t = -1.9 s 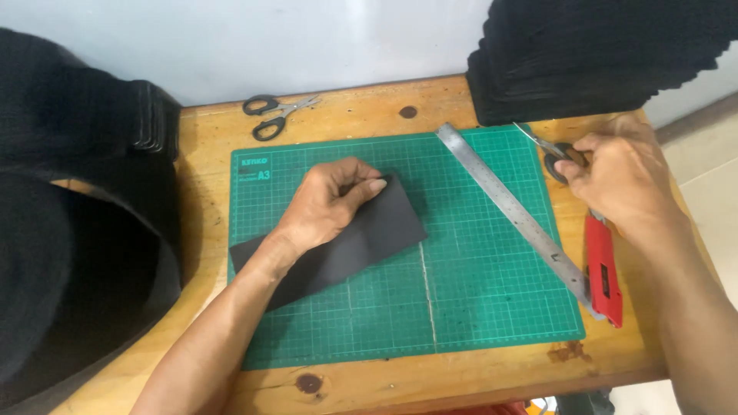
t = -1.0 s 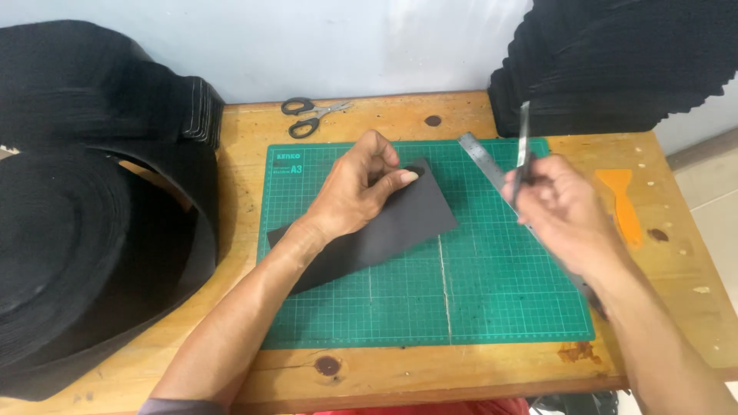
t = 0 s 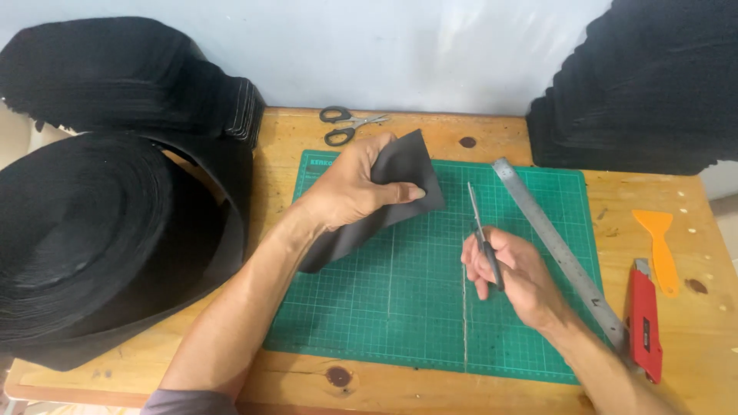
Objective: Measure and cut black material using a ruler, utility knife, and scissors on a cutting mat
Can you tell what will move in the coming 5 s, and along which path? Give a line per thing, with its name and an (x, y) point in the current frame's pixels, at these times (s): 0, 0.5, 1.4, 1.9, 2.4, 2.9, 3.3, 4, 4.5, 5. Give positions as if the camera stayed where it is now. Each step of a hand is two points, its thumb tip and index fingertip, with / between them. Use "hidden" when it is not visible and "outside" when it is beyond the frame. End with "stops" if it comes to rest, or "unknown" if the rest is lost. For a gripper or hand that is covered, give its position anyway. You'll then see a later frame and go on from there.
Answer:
rectangular black material piece: (363, 210) (366, 208) (368, 209) (372, 213) (376, 217) (381, 226) (382, 227) (385, 233) (389, 237) (392, 242)
black-handled scissors: (482, 236) (469, 236) (466, 239) (469, 240) (470, 239) (465, 235) (467, 237) (474, 237) stops
left hand: (421, 192)/(411, 171) (423, 189)/(410, 168) (428, 194)/(415, 174) (430, 200)/(417, 181) (433, 206)/(421, 185) (440, 219)/(433, 195) (444, 220)/(437, 197) (452, 202)/(441, 202) (449, 206)/(439, 209) (449, 196)/(437, 213)
right hand: (475, 255)/(468, 267) (464, 263)/(465, 279) (464, 260)/(466, 278) (468, 262)/(466, 278) (469, 260)/(468, 278) (461, 263)/(465, 279) (465, 265)/(468, 278) (472, 257)/(466, 274) (458, 259)/(467, 281) (467, 261)/(467, 276)

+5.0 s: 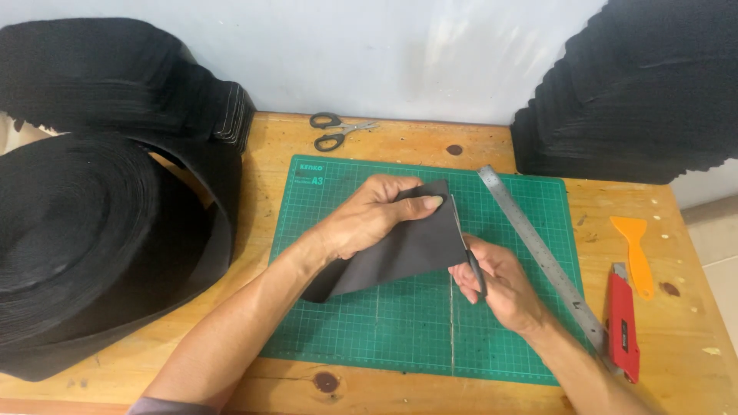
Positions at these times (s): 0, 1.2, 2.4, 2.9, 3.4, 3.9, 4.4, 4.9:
rectangular black material piece: (383, 246) (383, 252) (384, 253) (357, 212) (375, 227) (446, 215) (448, 197) (406, 300)
black-handled scissors: (464, 244) (464, 237) (479, 227) (644, 187) (577, 210) (555, 189) (555, 190) (501, 207)
left hand: (438, 201)/(427, 218) (443, 211)/(437, 224) (441, 212)/(431, 225) (400, 175)/(401, 168) (412, 205)/(402, 195) (372, 216)/(369, 203) (356, 173)/(355, 150) (428, 255)/(415, 205)
right hand: (456, 265)/(456, 280) (456, 263)/(459, 277) (475, 244)/(466, 262) (588, 200)/(591, 192) (530, 226)/(539, 195) (525, 217)/(565, 196) (524, 215)/(562, 200) (478, 238)/(504, 214)

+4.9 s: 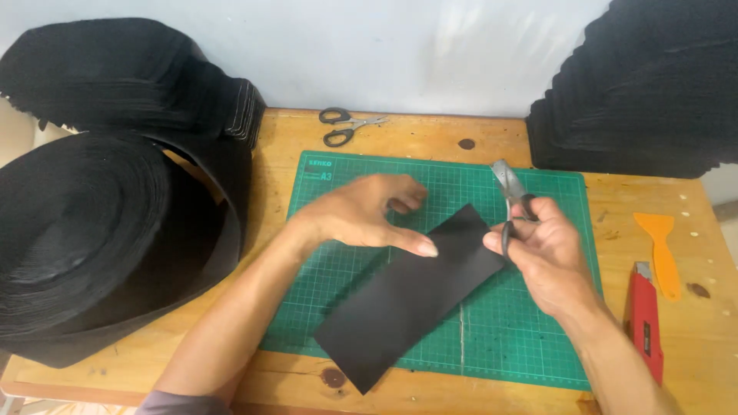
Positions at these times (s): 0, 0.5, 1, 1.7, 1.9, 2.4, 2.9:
rectangular black material piece: (413, 296) (418, 259) (422, 220) (480, 261) (455, 276) (458, 284) (468, 296)
black-handled scissors: (512, 202) (548, 190) (479, 228) (574, 220) (548, 235) (570, 260) (598, 279)
left hand: (433, 251)/(422, 200) (444, 218)/(443, 209) (404, 174)/(384, 144) (383, 258)/(394, 196) (365, 282)/(387, 232) (359, 296)/(372, 250) (353, 301)/(367, 254)
right hand: (487, 234)/(515, 209) (505, 214)/(536, 200) (460, 262)/(489, 230) (550, 244)/(591, 215) (536, 257)/(572, 227) (547, 285)/(564, 283) (567, 306)/(593, 307)

